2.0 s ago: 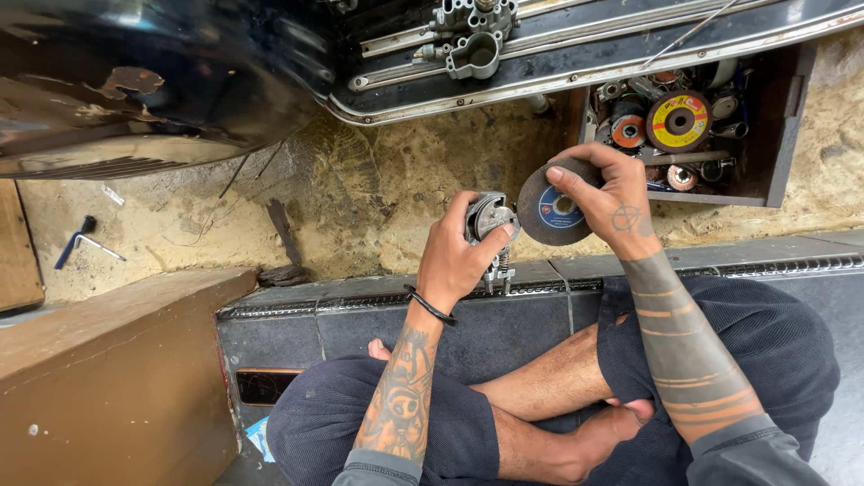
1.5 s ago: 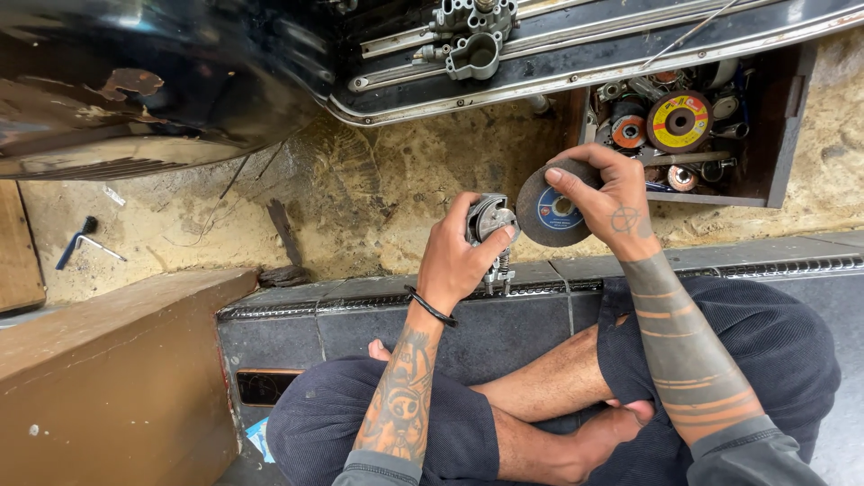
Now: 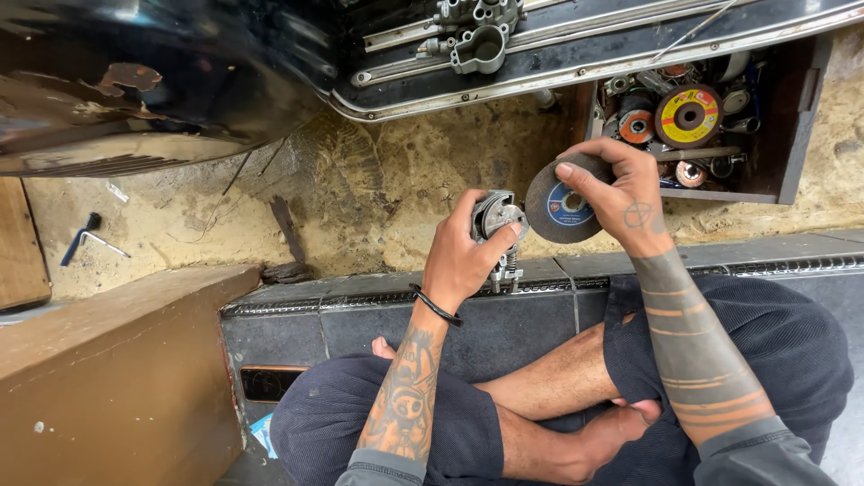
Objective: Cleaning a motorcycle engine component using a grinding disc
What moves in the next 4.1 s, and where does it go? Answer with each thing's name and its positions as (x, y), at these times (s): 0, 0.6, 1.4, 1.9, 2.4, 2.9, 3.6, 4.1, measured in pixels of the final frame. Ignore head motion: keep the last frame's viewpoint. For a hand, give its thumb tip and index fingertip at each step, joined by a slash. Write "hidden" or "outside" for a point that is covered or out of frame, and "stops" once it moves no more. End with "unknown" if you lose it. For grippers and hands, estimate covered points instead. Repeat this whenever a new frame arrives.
silver metal carburetor body: (499, 221) (498, 221) (498, 221) (500, 221) (500, 221) (499, 221) (501, 221) (515, 229)
grey grinding disc with blue label: (571, 200) (568, 201) (568, 202) (569, 201) (571, 199) (569, 200) (576, 196) (585, 188)
left hand: (519, 226)/(497, 199) (519, 224)/(496, 198) (520, 227)/(495, 200) (518, 226)/(498, 201) (519, 226)/(499, 201) (518, 226)/(498, 201) (516, 227)/(498, 201) (481, 209)/(509, 215)
right hand: (554, 163)/(559, 156) (552, 164)/(557, 157) (553, 165)/(558, 157) (552, 165)/(557, 157) (557, 162)/(561, 154) (555, 162)/(559, 155) (561, 160)/(568, 152) (586, 143)/(585, 137)

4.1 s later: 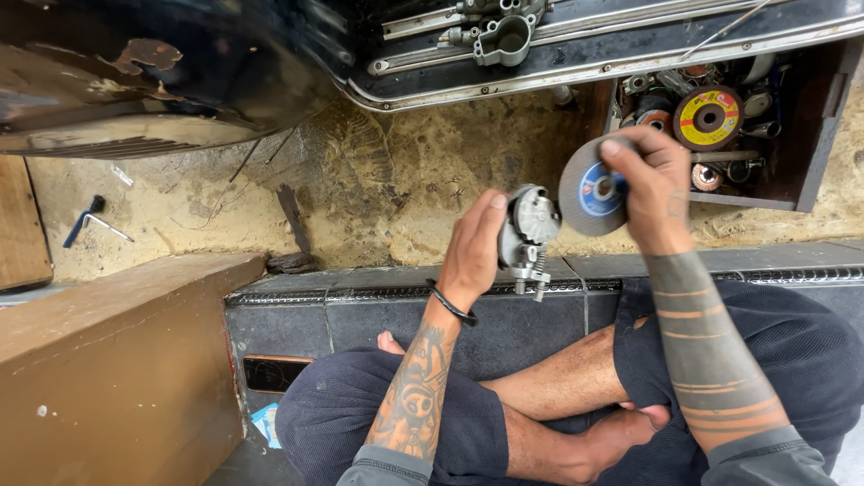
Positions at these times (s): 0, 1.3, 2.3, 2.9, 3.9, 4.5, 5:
silver metal carburetor body: (529, 227) (493, 205) (487, 205) stops
grey grinding disc with blue label: (601, 188) (561, 210) (550, 216) (550, 215) stops
left hand: (496, 206)/(522, 212) (493, 217)/(478, 173) (498, 223)/(478, 174) (496, 221)/(479, 174) (496, 219)/(480, 178) (499, 223)/(483, 177) (491, 220)/(476, 178)
right hand: (604, 142)/(603, 135) (563, 183)/(557, 156) (545, 189)/(537, 163) (546, 188)/(539, 162) (541, 188)/(536, 162) (545, 184)/(539, 160) (546, 182)/(539, 155)

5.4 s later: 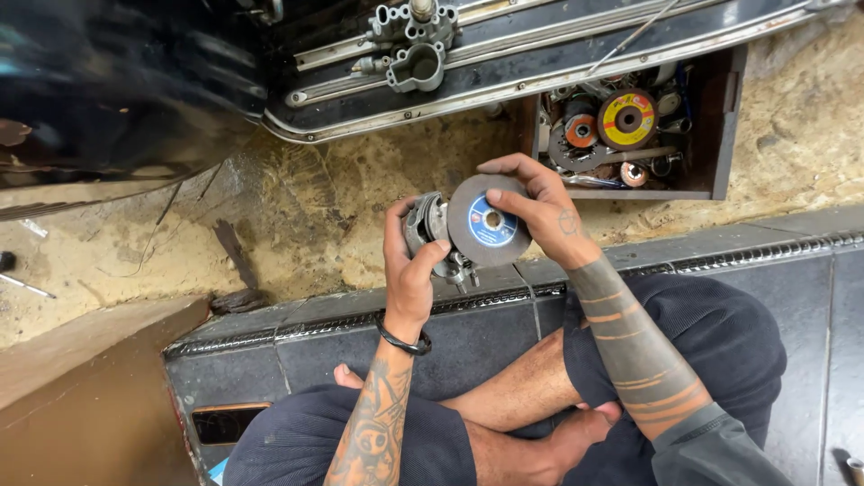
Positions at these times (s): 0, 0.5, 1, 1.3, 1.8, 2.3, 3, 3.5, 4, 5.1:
silver metal carburetor body: (429, 228) (433, 227) (433, 225) (430, 229) (429, 228) (452, 218) (437, 227) stops
grey grinding disc with blue label: (491, 220) (493, 218) (492, 219) (490, 224) (493, 208) (621, 197) (496, 221) (502, 213) stops
left hand: (435, 241)/(415, 199) (442, 242)/(422, 195) (442, 243)/(422, 195) (445, 246)/(423, 195) (438, 244)/(418, 199) (451, 233)/(429, 186) (446, 242)/(429, 194) (457, 244)/(430, 191) (464, 246)/(431, 191) (458, 242)/(429, 191)
right hand: (488, 195)/(482, 169) (489, 192)/(484, 167) (486, 191)/(481, 164) (483, 198)/(477, 172) (492, 179)/(489, 154) (637, 173)/(632, 144) (495, 196)/(490, 163) (504, 183)/(498, 158) (499, 185)/(493, 160) (497, 189)/(489, 162)

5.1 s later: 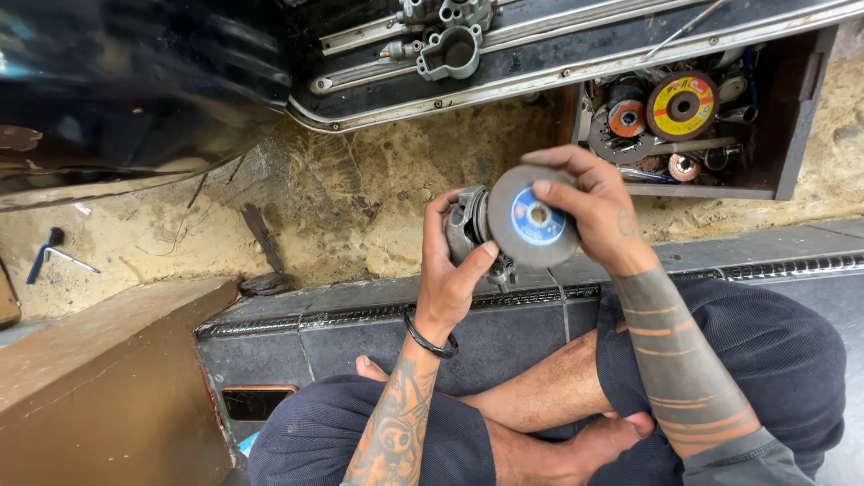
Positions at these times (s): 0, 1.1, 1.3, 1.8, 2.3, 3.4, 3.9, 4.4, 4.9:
silver metal carburetor body: (470, 224) (482, 254) (495, 272) (499, 327) (490, 334) (521, 313) (516, 311) (511, 318) (490, 322)
grey grinding disc with blue label: (537, 215) (550, 223) (576, 284) (549, 331) (579, 257) (531, 343) (511, 386) (507, 378) (502, 370)
left hand: (489, 247)/(460, 188) (459, 241)/(481, 221) (471, 255)/(489, 242) (496, 303)/(512, 290) (470, 321)/(494, 301) (511, 291)/(516, 275) (499, 285)/(508, 276) (497, 294)/(506, 283) (481, 298)/(492, 289)
right hand: (534, 188)/(526, 157) (555, 208)/(562, 174) (579, 267)/(581, 230) (549, 324)/(562, 279) (588, 244)/(617, 222) (509, 370)/(525, 295) (506, 415)/(501, 357) (507, 405)/(496, 350) (490, 405)/(482, 346)

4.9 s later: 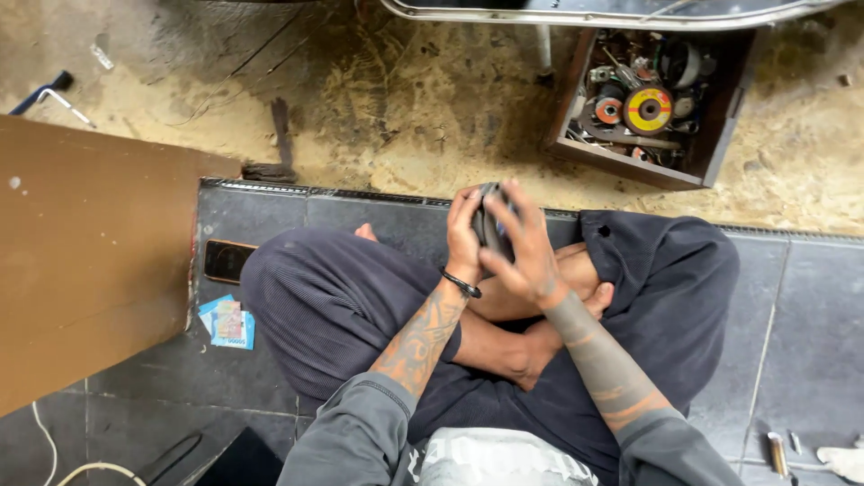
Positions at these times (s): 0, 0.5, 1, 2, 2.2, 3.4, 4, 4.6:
silver metal carburetor body: (481, 220) (473, 218) (478, 212) (473, 221) (476, 218) (496, 212) (491, 215) (496, 223)
grey grinding disc with blue label: (497, 223) (495, 221) (497, 219) (491, 232) (496, 224) (526, 207) (533, 231) (533, 228)
left hand: (479, 195)/(489, 191) (470, 192)/(481, 193) (477, 190)/(487, 189) (479, 195)/(498, 193) (476, 197)/(491, 192) (489, 204)/(494, 185) (488, 205)/(495, 179) (500, 218)/(504, 194)
right hand: (479, 255)/(485, 200) (483, 249)/(477, 204) (482, 245)/(494, 196) (466, 263)/(480, 202) (475, 253)/(490, 194) (539, 188)/(531, 176) (541, 208)/(543, 183) (540, 205)/(538, 188)

